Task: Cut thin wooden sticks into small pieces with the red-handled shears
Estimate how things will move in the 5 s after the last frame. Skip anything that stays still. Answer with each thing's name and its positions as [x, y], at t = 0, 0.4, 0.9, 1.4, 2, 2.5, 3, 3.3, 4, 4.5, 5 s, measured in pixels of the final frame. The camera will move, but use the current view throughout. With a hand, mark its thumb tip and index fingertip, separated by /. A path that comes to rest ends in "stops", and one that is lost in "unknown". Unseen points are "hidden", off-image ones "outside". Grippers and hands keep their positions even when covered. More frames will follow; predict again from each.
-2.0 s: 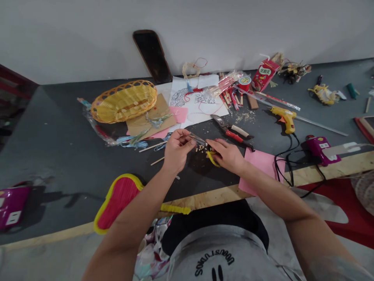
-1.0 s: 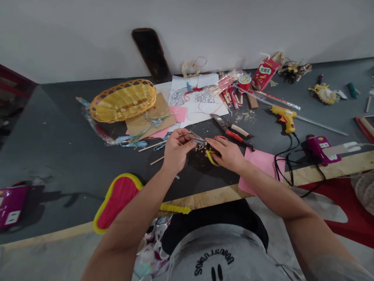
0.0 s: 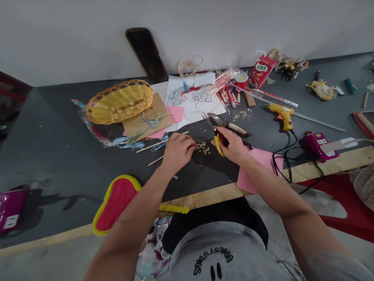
yellow-and-red-handled scissors: [216, 135] [214, 137] [214, 138] [213, 138] [212, 139] [212, 143] [206, 147] stops
left hand: [194, 145]/[196, 146] [195, 145]/[199, 147] [197, 147]/[199, 148] [195, 149]/[199, 149] [196, 145]/[198, 146] [195, 138]/[192, 138] [195, 139]/[191, 137] [195, 141]/[188, 135] [195, 143]/[186, 137] stops
right hand: [213, 142]/[212, 129] [212, 143]/[210, 130] [213, 144]/[210, 132] [212, 144]/[209, 132] [212, 145]/[209, 133] [210, 149]/[207, 135] [206, 154]/[201, 140] [209, 152]/[201, 140] stops

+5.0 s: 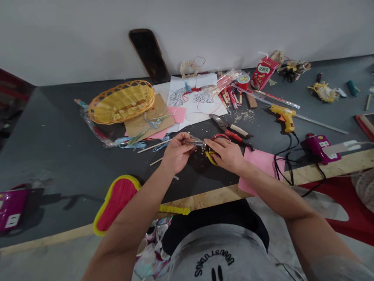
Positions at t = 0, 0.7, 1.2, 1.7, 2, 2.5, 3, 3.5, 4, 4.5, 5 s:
yellow-and-red-handled scissors: [207, 148] [207, 149] [207, 149] [207, 149] [207, 147] [222, 132] [217, 136] [209, 147] stops
left hand: [197, 146]/[188, 139] [196, 146]/[188, 139] [197, 146]/[188, 139] [198, 146]/[189, 139] [199, 144]/[189, 139] [197, 147]/[201, 147] [197, 147]/[202, 148] [197, 141]/[192, 139] [199, 144]/[188, 134] [199, 143]/[185, 132] [200, 143]/[184, 134]
right hand: [212, 151]/[203, 141] [206, 156]/[202, 143] [209, 155]/[202, 143] [210, 154]/[203, 142] [212, 152]/[203, 142] [219, 139]/[219, 126] [215, 143]/[213, 130] [208, 155]/[205, 141] stops

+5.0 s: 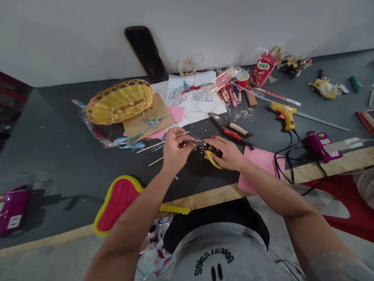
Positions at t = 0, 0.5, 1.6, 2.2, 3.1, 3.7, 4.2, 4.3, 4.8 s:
yellow-and-red-handled scissors: [207, 148] [207, 148] [207, 148] [211, 144] [255, 123] [253, 122] [258, 125] stops
thin wooden stick: [157, 162] [157, 162] [157, 162] [157, 162] [157, 162] [157, 162] [157, 162] [157, 162] [186, 144]
left hand: [199, 143]/[183, 134] [199, 143]/[181, 135] [198, 145]/[184, 133] [200, 144]/[186, 134] [191, 144]/[199, 134] [187, 143]/[194, 143] [186, 144]/[194, 145] [180, 142]/[188, 140] [185, 144]/[183, 145]
right hand: [207, 155]/[201, 142] [210, 154]/[202, 142] [210, 154]/[202, 142] [214, 147]/[207, 136] [254, 125]/[255, 118] [259, 120]/[255, 114] [239, 125]/[232, 124] [233, 129]/[227, 129] [227, 135]/[231, 131]

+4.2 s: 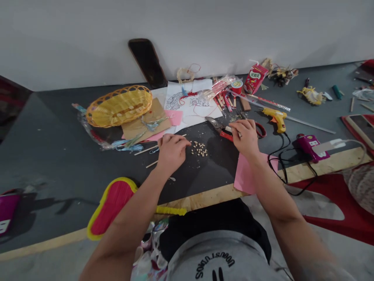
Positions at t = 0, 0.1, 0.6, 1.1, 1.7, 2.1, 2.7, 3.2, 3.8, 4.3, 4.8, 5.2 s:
red-handled shears: [224, 131] [224, 131] [223, 132] [236, 107] [200, 141] [197, 142] [196, 142] [199, 146] stops
thin wooden stick: [153, 164] [153, 164] [183, 146] [180, 138] [165, 140] [165, 140] [164, 140] [167, 144] stops
left hand: [183, 146]/[191, 147] [177, 144]/[185, 143] [182, 147]/[180, 147] [179, 136]/[181, 138] [174, 133]/[176, 134] [173, 134]/[177, 138] [174, 134]/[176, 139] [178, 137]/[180, 139] [176, 138]/[182, 140] [177, 138]/[182, 140] [180, 140]/[179, 143] [180, 139]/[179, 142]
right hand: [233, 127]/[227, 126] [227, 131]/[223, 131] [222, 138]/[226, 134] [229, 122]/[234, 123] [211, 148]/[201, 143] [210, 149]/[199, 142] [209, 150]/[198, 143] [210, 154]/[198, 137] [211, 153]/[198, 135] [211, 153]/[198, 139] [212, 152]/[198, 135] [211, 152]/[199, 139]

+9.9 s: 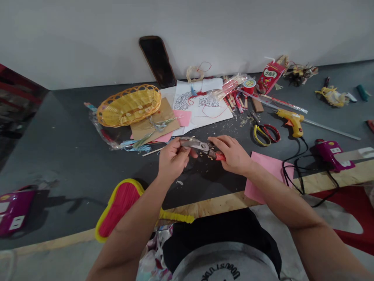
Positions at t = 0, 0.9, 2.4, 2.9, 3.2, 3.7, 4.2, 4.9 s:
thin wooden stick: [180, 148] [180, 148] [181, 149] [180, 150] [181, 150] [180, 151] [181, 150] [179, 174]

